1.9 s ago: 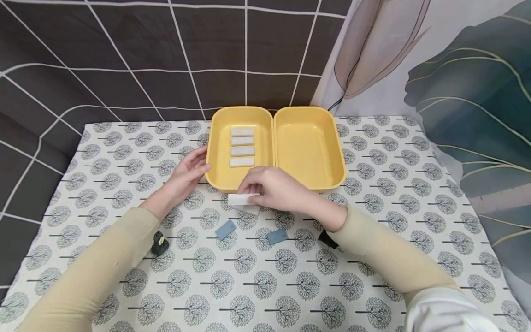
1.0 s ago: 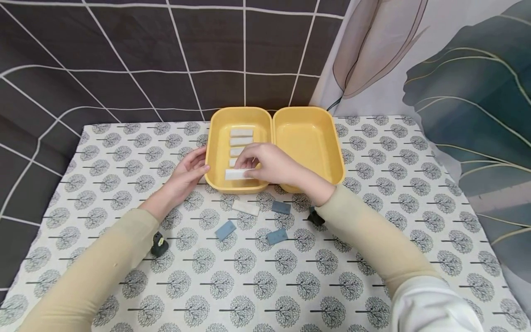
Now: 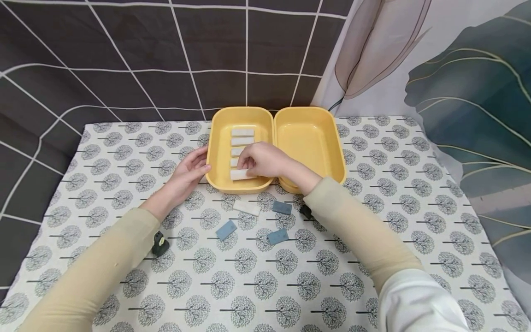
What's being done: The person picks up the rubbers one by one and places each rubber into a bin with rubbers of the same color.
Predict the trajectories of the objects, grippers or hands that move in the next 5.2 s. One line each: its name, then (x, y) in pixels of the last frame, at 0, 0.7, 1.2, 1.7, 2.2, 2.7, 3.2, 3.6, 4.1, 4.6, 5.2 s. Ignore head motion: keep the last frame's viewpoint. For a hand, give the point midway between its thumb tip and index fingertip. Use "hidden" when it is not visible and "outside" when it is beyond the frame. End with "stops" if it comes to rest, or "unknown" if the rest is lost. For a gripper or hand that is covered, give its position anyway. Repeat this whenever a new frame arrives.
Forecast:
right hand: (247, 171) (247, 171) (246, 170) (248, 169) (247, 170) (246, 172) (246, 172) (245, 171) (244, 166) (245, 169) (251, 188)

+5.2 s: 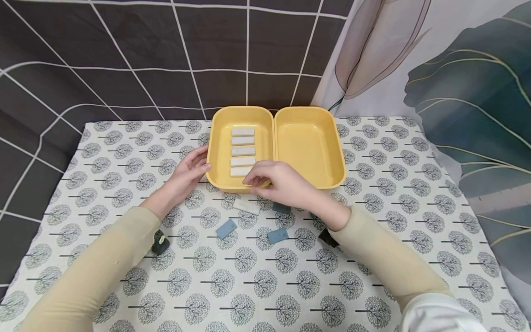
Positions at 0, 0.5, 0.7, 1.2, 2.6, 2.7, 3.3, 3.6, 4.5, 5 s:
white rubber: (246, 206) (246, 206) (246, 206) (246, 206) (247, 206) (246, 207) (246, 211) (246, 211) (243, 213) (244, 185)
right hand: (251, 187) (256, 202) (258, 207) (259, 210) (254, 209) (254, 210) (253, 213) (252, 213) (253, 211) (253, 184)

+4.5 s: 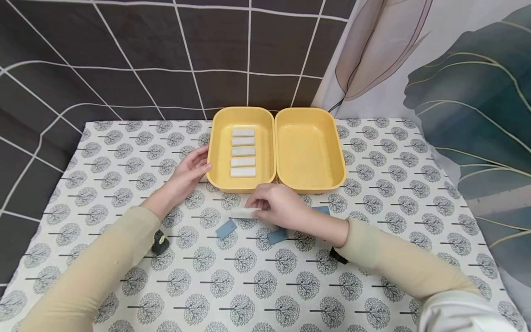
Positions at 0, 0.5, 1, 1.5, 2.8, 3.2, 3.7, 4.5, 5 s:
white rubber: (243, 213) (245, 186) (243, 176) (243, 178) stops
right hand: (253, 212) (254, 185) (249, 173) (249, 175) stops

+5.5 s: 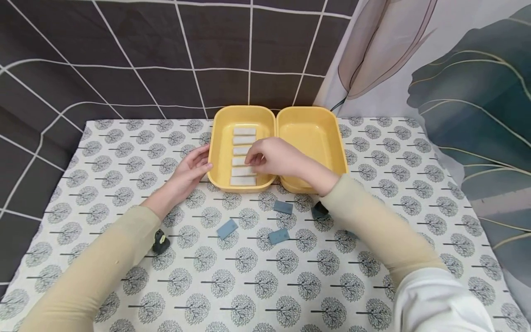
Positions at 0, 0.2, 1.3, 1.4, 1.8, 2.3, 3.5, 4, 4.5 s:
left hand: (213, 155) (213, 155) (214, 155) (214, 156) (214, 155) (214, 155) (210, 166) (209, 187) (221, 206)
right hand: (254, 166) (263, 158) (344, 139) (348, 139) (349, 144) (345, 151) stops

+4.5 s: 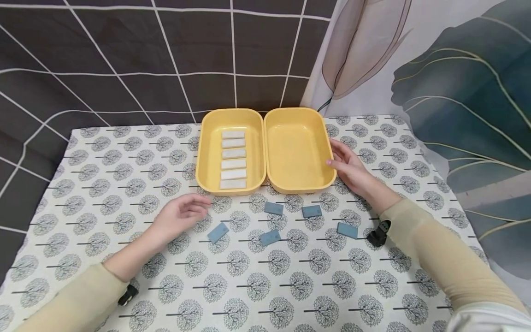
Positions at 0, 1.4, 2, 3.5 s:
blue rubber: (218, 232) (219, 233) (227, 232) (272, 136)
left hand: (210, 209) (224, 233) (234, 231) (280, 133)

